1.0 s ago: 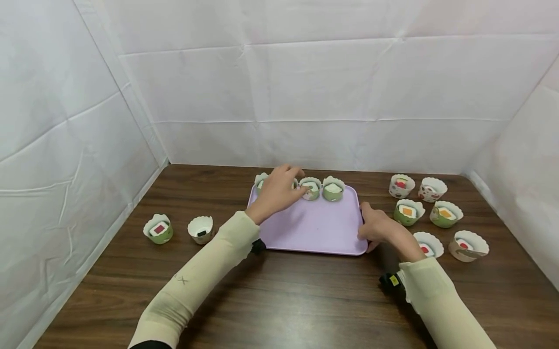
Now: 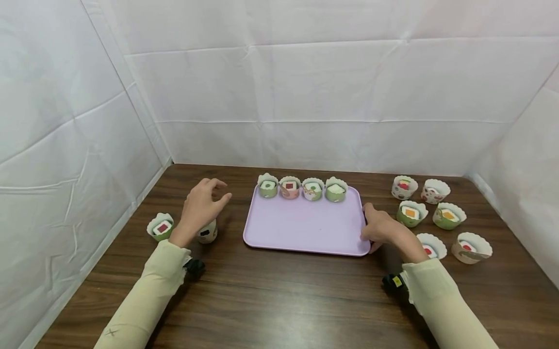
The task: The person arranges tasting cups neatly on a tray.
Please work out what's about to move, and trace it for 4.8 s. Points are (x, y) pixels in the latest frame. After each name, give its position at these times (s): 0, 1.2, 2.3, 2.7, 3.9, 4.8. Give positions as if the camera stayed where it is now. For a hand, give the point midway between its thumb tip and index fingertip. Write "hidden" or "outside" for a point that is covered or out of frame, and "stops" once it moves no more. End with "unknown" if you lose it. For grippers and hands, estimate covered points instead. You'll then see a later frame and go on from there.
green paper cup with dark red square sample: (161, 228) (161, 228) (161, 228) (165, 227) (169, 211) (183, 197)
left hand: (234, 190) (200, 201) (181, 220) (180, 225) (181, 204) (191, 191)

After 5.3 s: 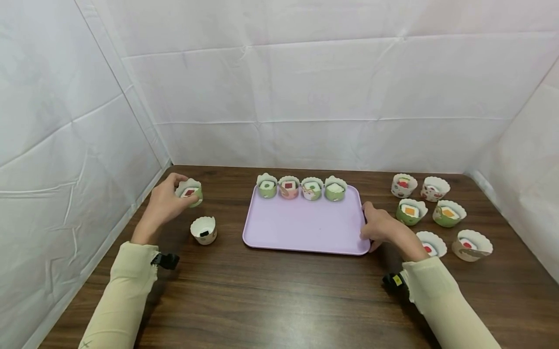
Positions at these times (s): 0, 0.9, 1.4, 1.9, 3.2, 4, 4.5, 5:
green paper cup with dark red square sample: (190, 194) (211, 189) (227, 187) (246, 188) (263, 204) stops
left hand: (198, 187) (219, 183) (235, 182) (253, 183) (270, 199) (271, 199) (271, 199) (266, 192)

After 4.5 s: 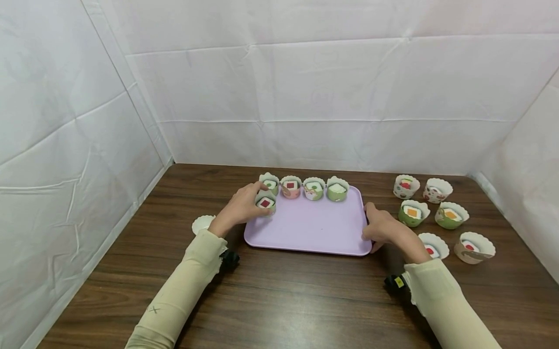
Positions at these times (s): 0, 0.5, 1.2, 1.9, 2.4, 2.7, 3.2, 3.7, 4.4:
left hand: (273, 199) (268, 192) (243, 187) (218, 201) (214, 217) (216, 225) (216, 228) (216, 229) (216, 220)

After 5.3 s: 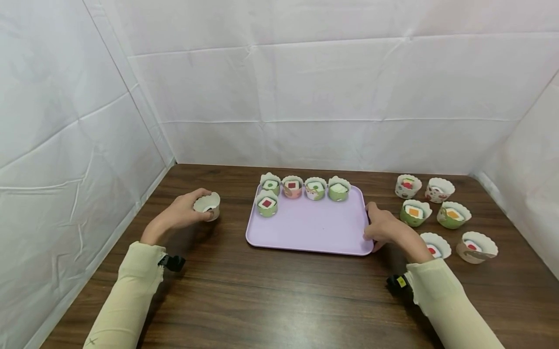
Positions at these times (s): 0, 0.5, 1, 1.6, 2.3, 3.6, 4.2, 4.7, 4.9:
cream paper cup with black sample: (208, 207) (209, 202) (212, 198) (219, 192) (238, 184) (288, 198) (290, 201) stops
left hand: (218, 203) (217, 198) (219, 195) (227, 188) (247, 182) (295, 195) (297, 199) (294, 204) (295, 204)

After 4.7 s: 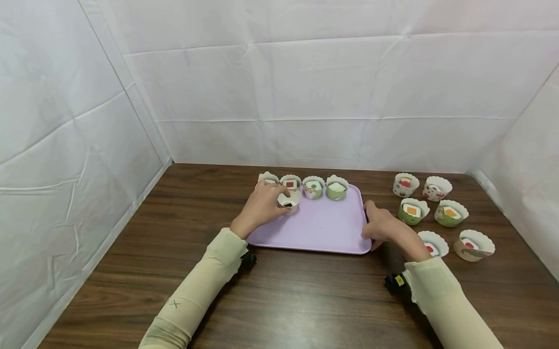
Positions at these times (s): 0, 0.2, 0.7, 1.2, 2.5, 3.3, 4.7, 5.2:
left hand: (292, 203) (293, 203) (285, 190) (257, 194) (257, 209) stops
right hand: (364, 220) (364, 220) (363, 220) (363, 220) (363, 220) (380, 200) unknown

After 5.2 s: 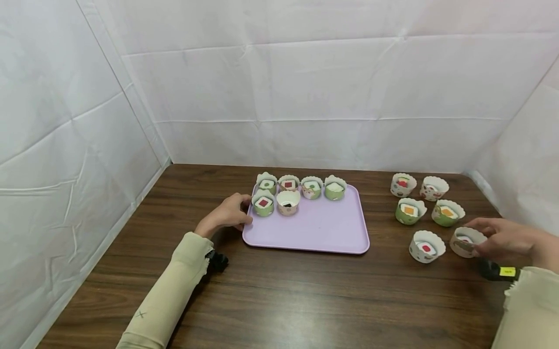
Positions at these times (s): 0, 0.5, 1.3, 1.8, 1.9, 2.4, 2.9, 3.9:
beige paper cup with red sample: hidden hidden (444, 218) (419, 214) (414, 212) (389, 208) (366, 210) (345, 211)

